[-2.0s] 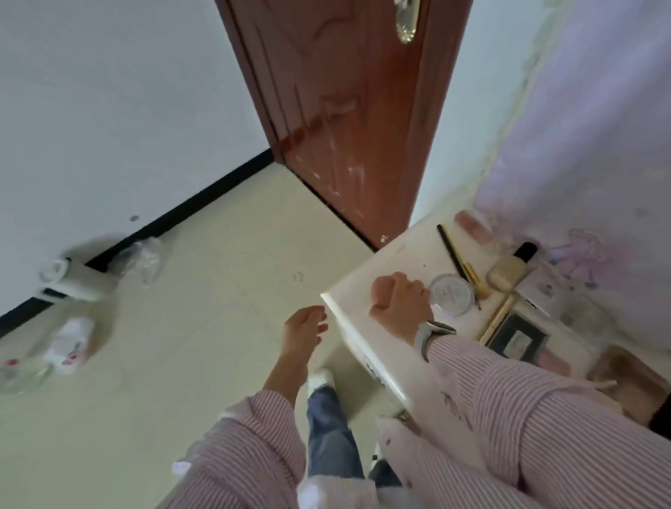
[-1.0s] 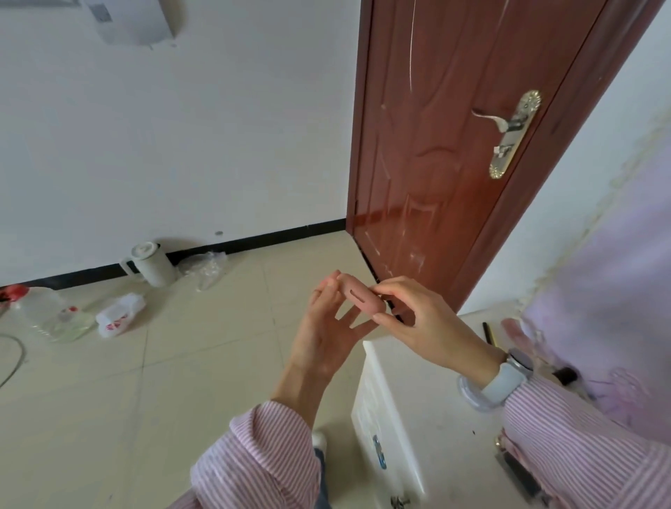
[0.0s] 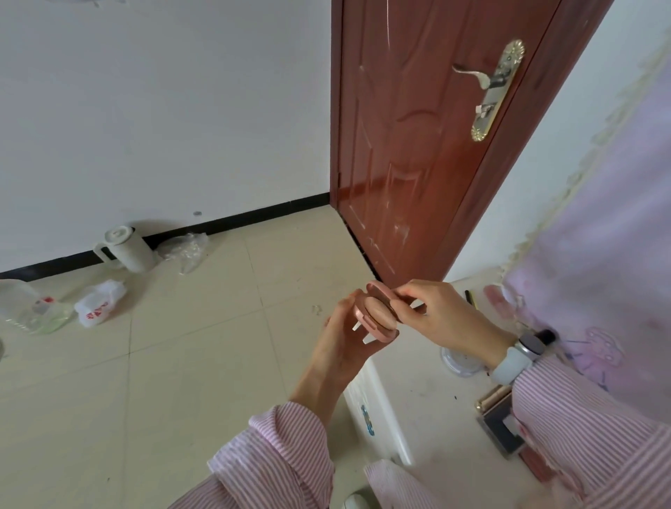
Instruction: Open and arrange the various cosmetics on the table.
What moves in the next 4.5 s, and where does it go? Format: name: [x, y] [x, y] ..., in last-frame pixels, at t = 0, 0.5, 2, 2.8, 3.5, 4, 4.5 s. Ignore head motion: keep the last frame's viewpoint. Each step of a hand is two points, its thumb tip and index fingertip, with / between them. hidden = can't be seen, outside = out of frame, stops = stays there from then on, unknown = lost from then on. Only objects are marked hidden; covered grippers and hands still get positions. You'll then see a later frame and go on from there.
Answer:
pink cushion compact with mirror: [379, 312] [398, 310] stops
black eyebrow pencil: hidden hidden [485, 288] [441, 339] [414, 340] stops
yellow makeup brush: [481, 306] [481, 306] [481, 306] [481, 306] [481, 306] [480, 306] [490, 292]
left hand: [365, 294]/[380, 299] [380, 294]/[372, 300] [395, 327]/[388, 308] [412, 351]/[411, 348] [387, 357]/[387, 349] [406, 377]/[419, 364] [403, 362]/[397, 356]
right hand: [386, 295]/[389, 307] [423, 291]/[433, 307] [482, 286]/[490, 289] [457, 324]/[459, 334] [448, 318]/[450, 308] [486, 323]/[489, 326] [490, 315]/[492, 316]

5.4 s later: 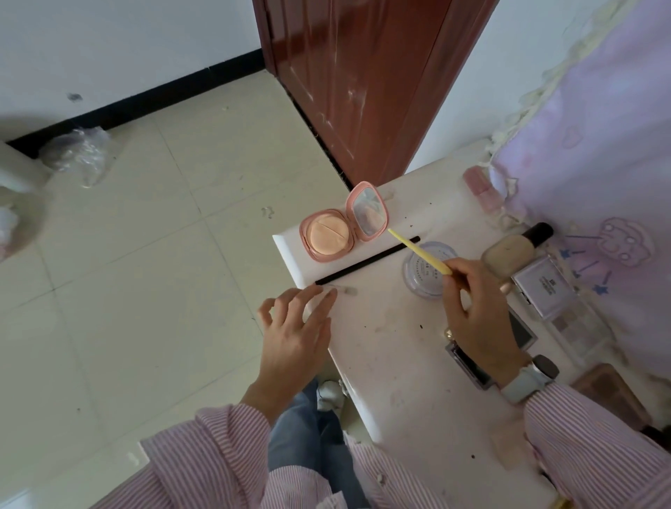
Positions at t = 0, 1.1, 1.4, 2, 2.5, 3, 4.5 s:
small clear pencil cap: [344, 290] [340, 276] stops
yellow makeup brush: [433, 261] [348, 283] [345, 289] [356, 279] [347, 282] stops
round loose powder jar: [428, 271] [428, 271] [428, 271] [431, 264] [394, 314] [362, 316] [355, 334]
round powder jar lid: [430, 269] [430, 269] [430, 269] [431, 261] [390, 307] [376, 317] [363, 345]
left hand: [323, 309]/[329, 289] [324, 294]/[325, 292] [325, 291]/[325, 289] [332, 290]/[327, 281] [403, 342]/[376, 290] [360, 289]/[367, 271] [356, 291]/[391, 326]
right hand: [444, 275]/[440, 267] [374, 273]/[370, 277] [376, 275]/[367, 280] [417, 284]/[419, 235] [411, 278]/[378, 285] [370, 316]/[359, 289] [372, 362]/[364, 270]

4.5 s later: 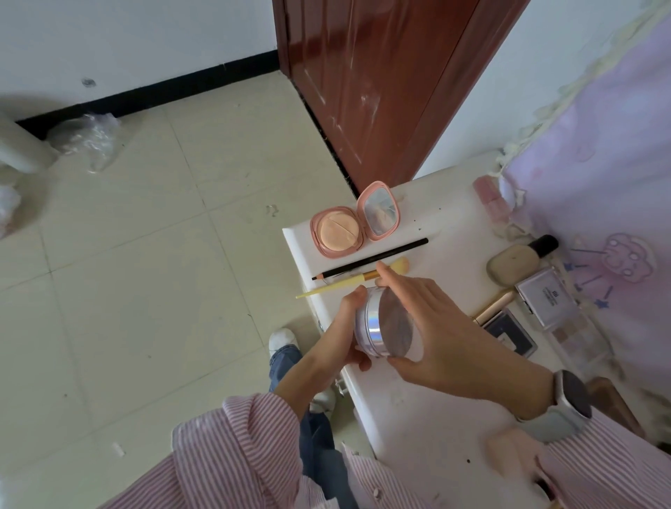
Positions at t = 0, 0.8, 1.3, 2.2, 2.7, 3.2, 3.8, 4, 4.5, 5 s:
round loose powder jar: [369, 323] [372, 314] [362, 316] [363, 311] [363, 310] [360, 300] stops
round powder jar lid: [390, 322] [405, 311] [418, 307] [410, 287] stops
pink lip gloss tube: [486, 190] [486, 190] [486, 190] [486, 190] [482, 192] [406, 286] [381, 309] [385, 313] stops
pink lip gloss cap with wand: [498, 208] [498, 208] [498, 208] hidden hidden [437, 283] [414, 297] [417, 303] [423, 307] [425, 304]
left hand: [364, 287]/[396, 324] [353, 283]/[390, 301] [363, 303]/[347, 290] [379, 344]/[342, 296] [379, 343]/[340, 297] [386, 313]/[362, 280] [385, 306]/[375, 315] [400, 308]/[368, 324] [398, 311]/[378, 317] [406, 313]/[392, 306]
right hand: [377, 357]/[377, 264] [392, 344]/[391, 256] [412, 339]/[424, 308] [482, 218]/[488, 188] [490, 210]/[487, 188] [434, 271]/[430, 283] [412, 291]/[397, 284] [418, 279]/[409, 298] [407, 303]/[400, 298] [414, 298]/[411, 300]

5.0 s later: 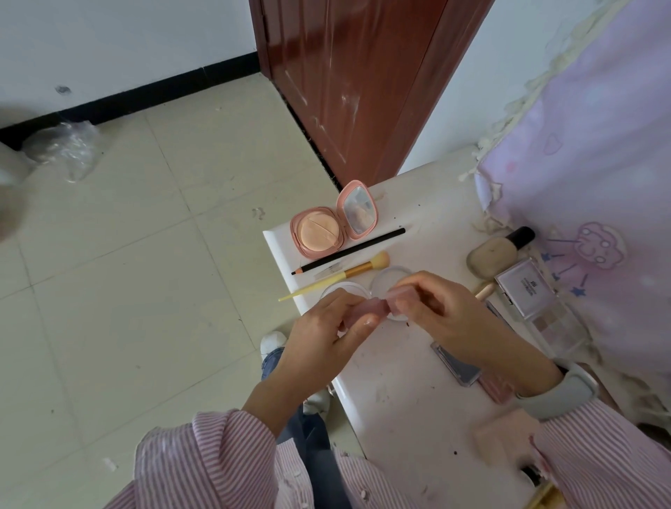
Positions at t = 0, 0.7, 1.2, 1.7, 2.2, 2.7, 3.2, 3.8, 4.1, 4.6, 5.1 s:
pink lip gloss tube: [365, 312] [341, 386] [354, 456] [351, 371] [368, 365] [370, 366] [370, 366] [370, 366] [370, 366] hidden hidden
pink lip gloss cap with wand: [402, 300] [388, 373] [413, 417] [426, 341] [385, 343] [384, 341] [384, 341] [384, 341] hidden hidden hidden
beige foundation bottle: [492, 257] [492, 257] [492, 257] [492, 257] [492, 257] [492, 257] [481, 253] [574, 294] [479, 388] [468, 397] [463, 429]
black foundation cap with wand: [521, 237] [521, 237] [521, 237] [521, 237] [521, 237] [521, 237] [519, 225] [493, 265] [426, 385] [415, 400] [417, 361]
left hand: [383, 310]/[373, 304] [360, 383]/[352, 363] [357, 432]/[368, 428] [361, 354]/[358, 352] [370, 360]/[359, 347] [372, 376]/[318, 337] [377, 376]/[310, 332] [327, 370]/[311, 350] [449, 435]/[426, 386] [439, 426]/[431, 393] [488, 440]/[470, 390]
right hand: [392, 295]/[388, 297] [372, 371]/[359, 342] [428, 429]/[413, 413] [414, 343]/[422, 335] [378, 351]/[389, 337] [465, 327]/[471, 308] [469, 266]/[478, 243] [593, 271]/[597, 282] [494, 361]/[471, 390] [482, 376]/[468, 393] [494, 451]/[439, 420]

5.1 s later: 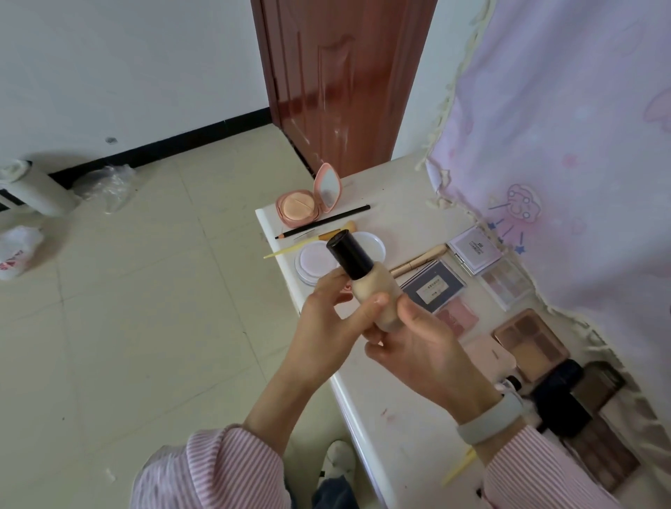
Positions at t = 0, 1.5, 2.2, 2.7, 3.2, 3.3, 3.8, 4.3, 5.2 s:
beige foundation bottle: [380, 294] [361, 300] [358, 304] [362, 309] [364, 304] [362, 303] [362, 298] [361, 265] [363, 139]
black foundation cap with wand: [349, 254] [391, 282] [421, 268] [423, 271] [442, 274] [450, 268] [461, 250] [488, 211] [413, 163]
left hand: [393, 293]/[382, 262] [389, 296]/[372, 274] [382, 307]/[367, 280] [385, 312]/[370, 285] [392, 308]/[377, 281] [388, 309]/[374, 282] [388, 302]/[374, 276] [390, 275]/[380, 248] [366, 158]/[374, 142]
right hand: [394, 295]/[366, 297] [385, 285]/[384, 276] [426, 274]/[404, 261] [429, 281]/[403, 265] [443, 284]/[427, 272] [453, 278]/[437, 267] [471, 259]/[447, 248] [486, 226]/[475, 208] [406, 173]/[410, 166]

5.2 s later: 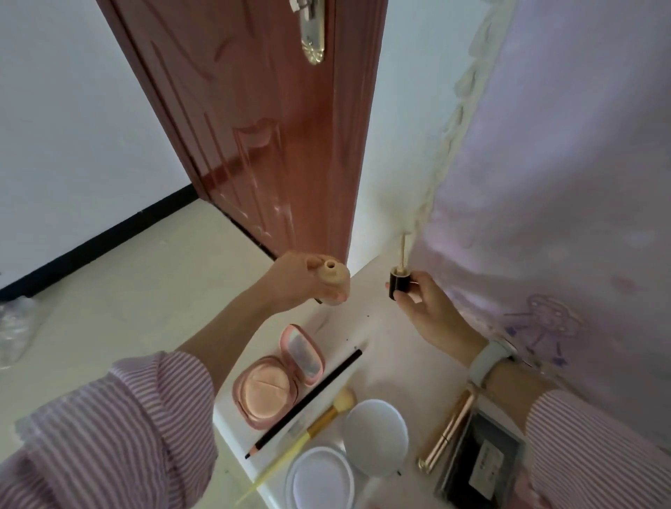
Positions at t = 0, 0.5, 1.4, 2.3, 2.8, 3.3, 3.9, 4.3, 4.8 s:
beige foundation bottle: [332, 280] [356, 286] [360, 292] stops
black foundation cap with wand: [399, 281] [388, 283] [382, 283] stops
square lilac and silver compact: hidden hidden hidden [541, 461] outside outside outside outside outside
left hand: [342, 298]/[349, 283] [357, 309]/[371, 282] [324, 274]/[322, 242] [491, 473]/[488, 452] outside/[493, 503] outside outside outside outside
right hand: [392, 291]/[392, 278] [382, 292]/[386, 281] [442, 322]/[440, 302] [513, 499]/[550, 395] outside outside outside outside outside/[523, 508]

